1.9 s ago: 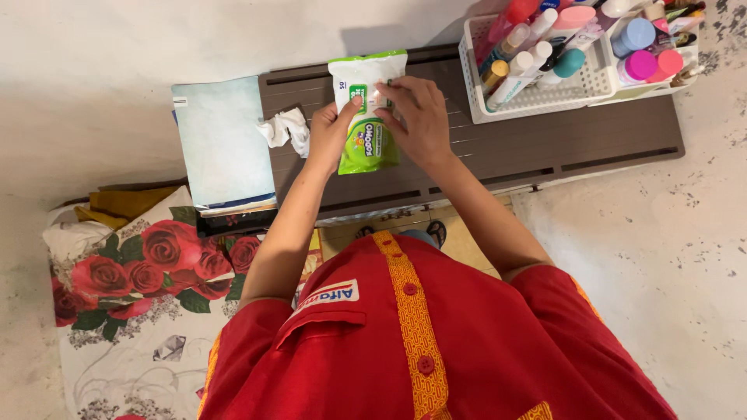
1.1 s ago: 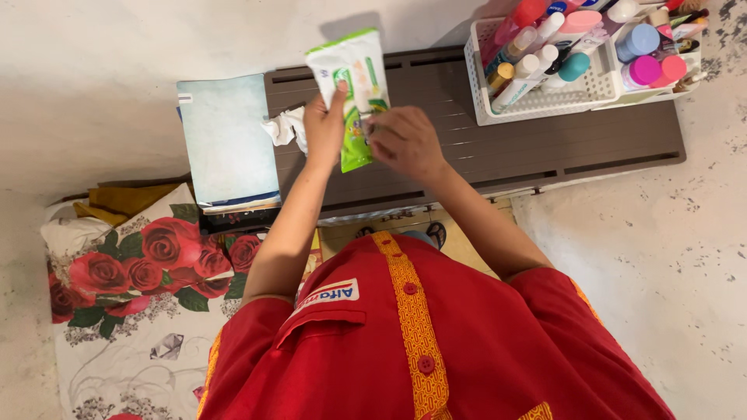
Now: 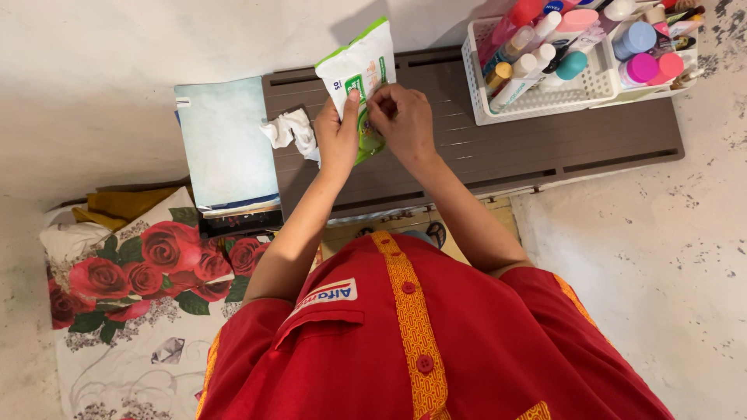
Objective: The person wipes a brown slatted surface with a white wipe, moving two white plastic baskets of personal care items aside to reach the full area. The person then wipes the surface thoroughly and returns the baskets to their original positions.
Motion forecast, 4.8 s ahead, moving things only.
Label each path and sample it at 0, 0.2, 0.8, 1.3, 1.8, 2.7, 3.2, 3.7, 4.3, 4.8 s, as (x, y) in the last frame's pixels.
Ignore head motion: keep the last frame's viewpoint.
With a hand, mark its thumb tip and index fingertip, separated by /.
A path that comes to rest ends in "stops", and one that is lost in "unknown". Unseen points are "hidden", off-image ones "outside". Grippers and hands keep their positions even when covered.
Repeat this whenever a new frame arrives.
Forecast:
green and white wet wipes pack: (362, 86) (357, 90) (364, 114) (361, 125) (265, 106) (214, 124) (211, 117) stops
white wet wipe: hidden hidden (372, 85) (435, 61) (415, 96) (389, 113) (394, 119) (458, 131) (580, 145) (639, 165)
left hand: (353, 93)/(360, 93) (343, 92)/(355, 89) (346, 98)/(353, 98) (359, 118)/(357, 111) (230, 102)/(242, 91) (218, 119)/(199, 139) (402, 127)/(381, 127) (450, 107)/(439, 108) (559, 120)/(553, 112) (643, 154)/(633, 156)
right hand: (369, 105)/(378, 104) (369, 120)/(375, 120) (385, 83)/(386, 82) (469, 30)/(468, 36) (439, 67)/(439, 72) (406, 84)/(406, 87) (422, 94)/(426, 79) (474, 144)/(466, 129) (616, 152)/(616, 147) (643, 158)/(630, 154)

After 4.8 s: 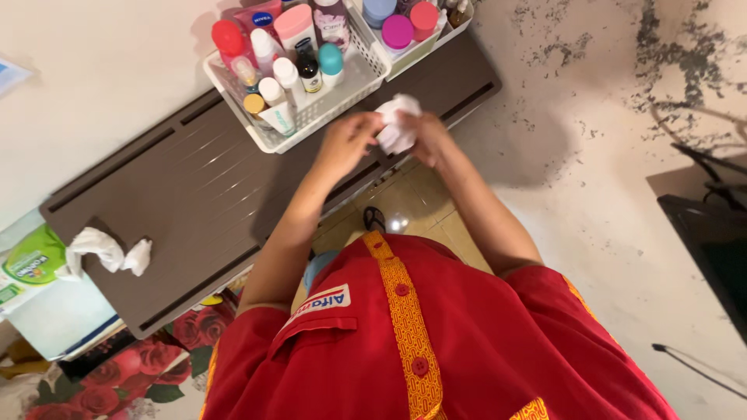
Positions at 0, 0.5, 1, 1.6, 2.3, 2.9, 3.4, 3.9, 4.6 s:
white wet wipe: (397, 124) (458, 74) (389, 118) (454, 61) (367, 83) (352, 98) (380, 92) (424, 72) (442, 73)
white perforated basket of bottles: (296, 68) (296, 68) (319, 62) (279, 99) (192, 150) (175, 154) stops
white divided cosmetics organizer: (412, 26) (412, 26) (412, 26) (412, 26) (412, 26) (412, 26) (412, 26) outside (372, 13)
left hand: (375, 121)/(380, 121) (264, 119)/(235, 116) (275, 114)/(267, 112) (229, 154)/(220, 151) (143, 210)/(135, 207) (176, 119)/(147, 102) (365, 38)/(345, 40) (374, 8)/(371, 9) (340, 32)/(338, 18)
right hand: (405, 110)/(395, 110) (447, 79)/(455, 56) (393, 112)/(386, 120) (454, 72)/(462, 56) (351, 104)/(354, 76) (349, 109)/(343, 91) (373, 106)/(369, 82) (416, 86)/(411, 66) (440, 98)/(432, 68)

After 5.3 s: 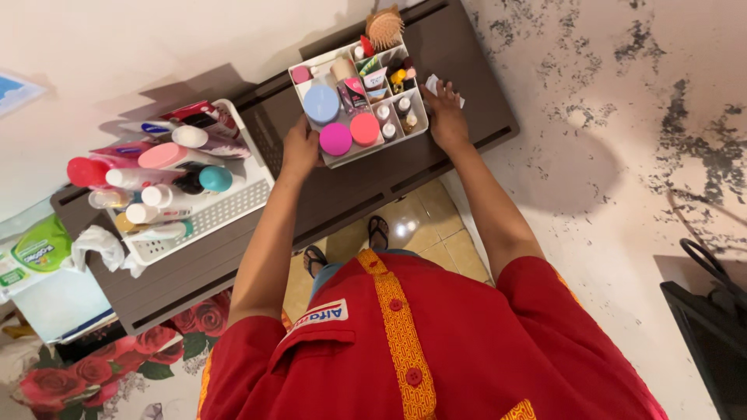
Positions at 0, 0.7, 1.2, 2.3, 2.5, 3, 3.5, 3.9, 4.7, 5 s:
white wet wipe: (441, 90) (440, 59) (416, 27) (401, 131) (468, 113) (456, 131) (469, 135) (463, 124) (397, 42) (396, 37)
white divided cosmetics organizer: (358, 100) (326, 126) stops
left hand: (313, 133)/(318, 116) (284, 162)/(286, 150) (251, 123)/(242, 109) (254, 112)/(260, 113) (260, 128)/(249, 123) (270, 161)/(242, 140) (369, 171)/(360, 138) (383, 153)/(379, 124) (325, 112)/(302, 92) (278, 133)/(267, 119)
right hand: (439, 114)/(424, 86) (420, 66)/(432, 45) (408, 44)/(412, 21) (396, 153)/(396, 126) (455, 123)/(470, 100) (443, 137)/(458, 120) (453, 147)/(475, 129) (448, 137)/(465, 114) (399, 57)/(392, 39) (395, 49)/(388, 29)

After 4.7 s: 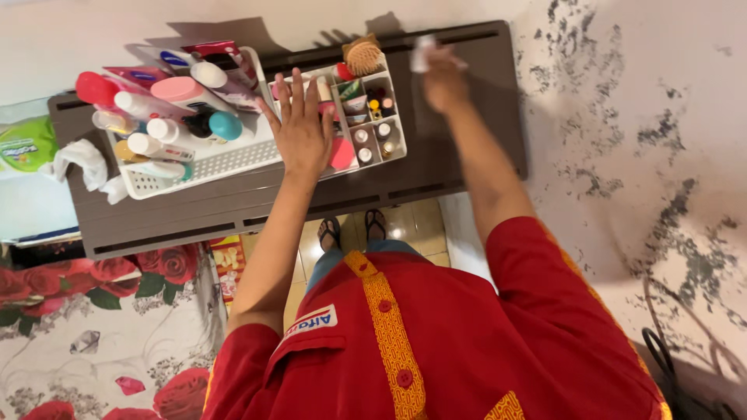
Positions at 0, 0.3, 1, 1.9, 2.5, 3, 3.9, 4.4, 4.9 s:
white wet wipe: (431, 54) (431, 47) (433, 93) (420, 153) (427, 149) hidden hidden hidden hidden
white divided cosmetics organizer: (341, 117) (341, 117) (341, 117) (351, 115) (370, 115) (431, 106) (505, 57) (509, 51) (518, 67)
left hand: (329, 111)/(311, 82) (274, 117)/(266, 98) (274, 108)/(274, 112) (295, 118)/(284, 104) (316, 160)/(300, 137) (390, 175)/(376, 132) (477, 119)/(464, 94) (490, 115)/(469, 91) (467, 118)/(456, 95)
right hand: (428, 70)/(427, 49) (427, 60)/(426, 37) (424, 113)/(427, 88) (426, 150)/(426, 147) (427, 147)/(433, 152) (485, 152)/(491, 150) (562, 80)/(561, 67) (572, 88)/(573, 77) (609, 60)/(610, 50)

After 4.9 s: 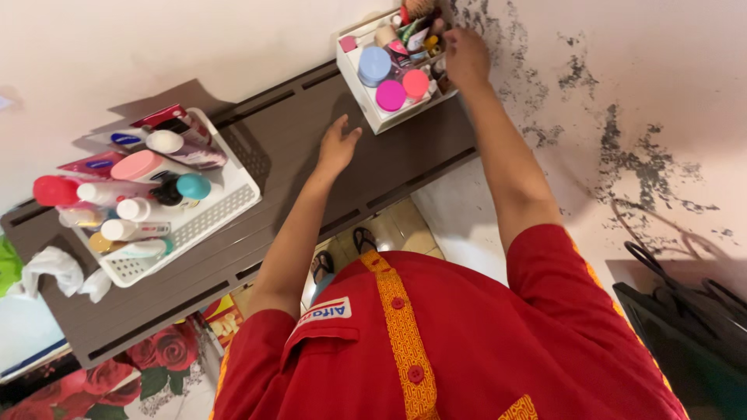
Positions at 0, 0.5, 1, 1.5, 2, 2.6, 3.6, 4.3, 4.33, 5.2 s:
white wet wipe: hidden hidden hidden hidden (290, 187) (312, 112) (266, 152) (268, 228) (268, 227) (314, 137)
white perforated basket of bottles: (163, 198) (163, 198) (163, 198) (163, 198) (166, 218) (152, 232) (143, 238) (127, 253) stops
wooden hairbrush: (420, 6) outside outside outside (392, 36) stops
left hand: (358, 129)/(343, 114) (314, 149)/(307, 137) (306, 158)/(299, 146) (263, 177)/(223, 163) (255, 200)/(230, 185) (241, 227)/(220, 212) (240, 233)/(218, 216) (226, 228)/(238, 221) (231, 227)/(242, 222) (227, 233)/(206, 220)
right hand: (449, 44)/(446, 36) (407, 21)/(406, 20) (403, 2)/(401, 3) outside (300, 191)/(288, 187) (311, 129)/(302, 107) (284, 162)/(262, 145) (278, 219)/(260, 219) (276, 218)/(260, 217) (314, 139)/(310, 136)

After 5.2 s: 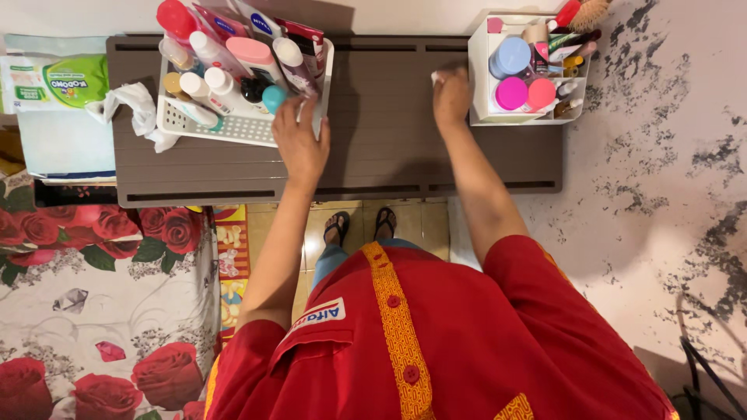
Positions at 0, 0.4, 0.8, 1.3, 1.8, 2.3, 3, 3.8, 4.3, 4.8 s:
white wet wipe: (438, 78) (384, 84) (351, 95) (338, 115) (339, 115) (397, 146) (307, 150) (336, 85) (279, 123) (293, 115)
white perforated basket of bottles: (245, 86) (245, 86) (245, 86) (245, 86) (245, 86) (245, 86) (245, 86) (245, 86) (142, 67) (174, 70)
left hand: (326, 122)/(317, 98) (325, 121)/(304, 92) (318, 121)/(299, 90) (312, 121)/(309, 82) (308, 111)/(304, 73) (301, 110)/(304, 82) (280, 105)/(292, 85) (68, 48)/(59, 27) (95, 52)/(106, 47) (118, 60)/(131, 56)
right hand: (436, 81)/(434, 76) (389, 84)/(388, 90) (363, 93)/(359, 90) (336, 118)/(340, 124) (342, 127)/(345, 120) (388, 150)/(394, 143) (312, 167)/(312, 155) (331, 91)/(330, 83) (288, 108)/(280, 106) (281, 111)/(284, 112)

